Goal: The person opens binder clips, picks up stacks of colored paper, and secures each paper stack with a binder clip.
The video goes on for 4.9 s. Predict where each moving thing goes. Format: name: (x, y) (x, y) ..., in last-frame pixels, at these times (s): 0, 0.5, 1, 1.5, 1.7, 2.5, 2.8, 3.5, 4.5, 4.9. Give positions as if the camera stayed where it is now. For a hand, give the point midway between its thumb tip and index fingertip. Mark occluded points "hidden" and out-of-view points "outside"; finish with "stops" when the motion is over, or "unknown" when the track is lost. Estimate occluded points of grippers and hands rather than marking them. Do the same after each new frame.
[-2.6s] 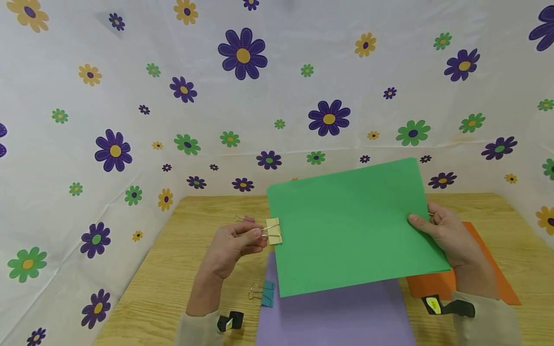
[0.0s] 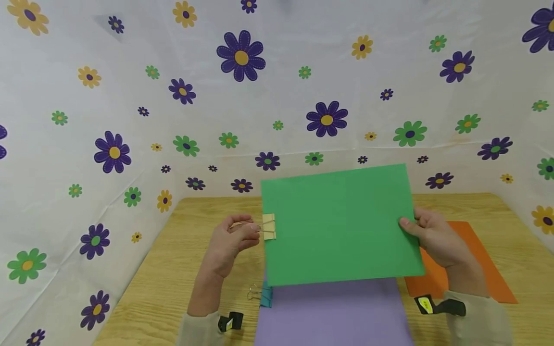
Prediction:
green paper stack: (339, 226) (337, 226) (334, 220) (332, 217) (332, 218) (331, 217) (329, 219) stops
yellow binder clip: (269, 227) (267, 225) (268, 218) (271, 212) (271, 211) (274, 212) (274, 213) (276, 215) stops
left hand: (248, 219) (247, 218) (248, 211) (253, 206) (255, 206) (257, 206) (258, 207) (261, 210) stops
right hand: (379, 215) (376, 217) (373, 213) (366, 210) (365, 211) (362, 211) stops

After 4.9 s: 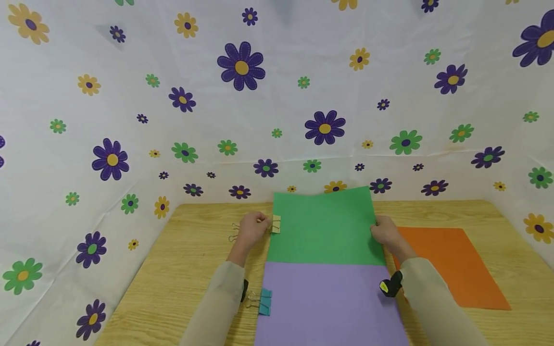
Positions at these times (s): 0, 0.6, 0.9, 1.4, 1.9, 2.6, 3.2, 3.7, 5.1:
left hand: (262, 219) (259, 218) (258, 218) (258, 219) (260, 219) (260, 218) (259, 221) (260, 219) (265, 232)

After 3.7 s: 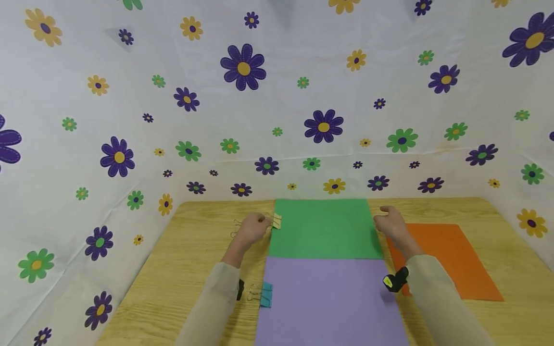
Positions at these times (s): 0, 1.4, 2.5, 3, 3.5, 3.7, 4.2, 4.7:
left hand: (261, 216) (266, 228) (265, 230) (261, 228) (260, 228) (259, 229) (258, 229) (254, 228)
right hand: (365, 211) (360, 224) (363, 227) (385, 222) (404, 227) (410, 230) (413, 237) (414, 238)

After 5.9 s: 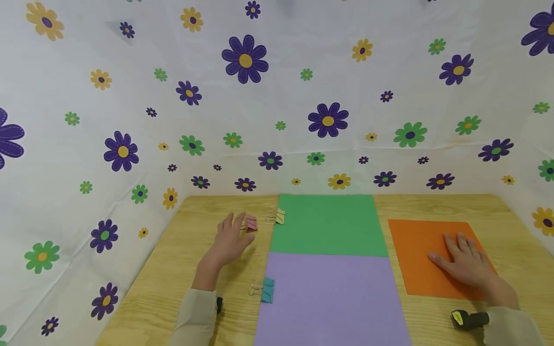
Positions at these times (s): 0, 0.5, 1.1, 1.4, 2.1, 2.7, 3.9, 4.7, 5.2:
pink binder clip: (251, 223) (251, 223) (251, 225) (250, 229) (248, 236) (249, 242) (250, 247) stops
left hand: (241, 220) (233, 208) (234, 218) (233, 221) (232, 227) (233, 233) (235, 239) stops

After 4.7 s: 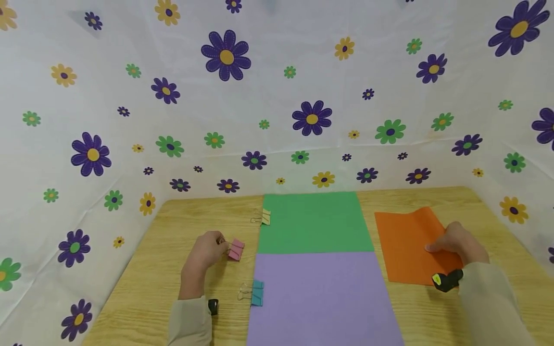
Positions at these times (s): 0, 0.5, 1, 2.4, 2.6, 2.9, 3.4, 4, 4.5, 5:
pink binder clip: (235, 250) (235, 250) (235, 250) (234, 252) (235, 253) (235, 254) (233, 254) (233, 249) (239, 240) (242, 236)
orange paper stack: (419, 246) (420, 246) (421, 251) hidden (424, 228) (419, 226) (409, 227) (401, 229) (396, 229) (389, 228)
left hand: (220, 242) (222, 242) (220, 240) (220, 240) (223, 241) (228, 242) (228, 246) (221, 239) (222, 235) (224, 232)

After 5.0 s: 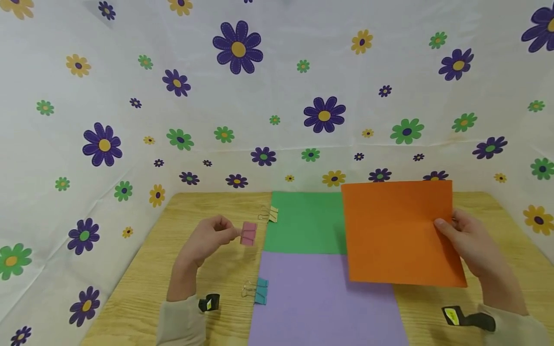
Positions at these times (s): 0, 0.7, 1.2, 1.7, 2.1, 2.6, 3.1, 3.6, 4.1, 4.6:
pink binder clip: (248, 234) (255, 230) (254, 229) (257, 226) (261, 221) (262, 217) (265, 213) (271, 216) (278, 219) (282, 220)
orange paper stack: (402, 233) (396, 235) (391, 234) (388, 233) (390, 233) (378, 234) (374, 229) (374, 226) (372, 227) (369, 229)
left hand: (230, 228) (235, 228) (234, 228) (237, 225) (240, 222) (241, 218) (243, 216) (248, 219) (253, 220) (256, 223)
right hand: (416, 212) (409, 213) (406, 210) (403, 210) (405, 210) (395, 210) (394, 207) (395, 207) (392, 208) (389, 209)

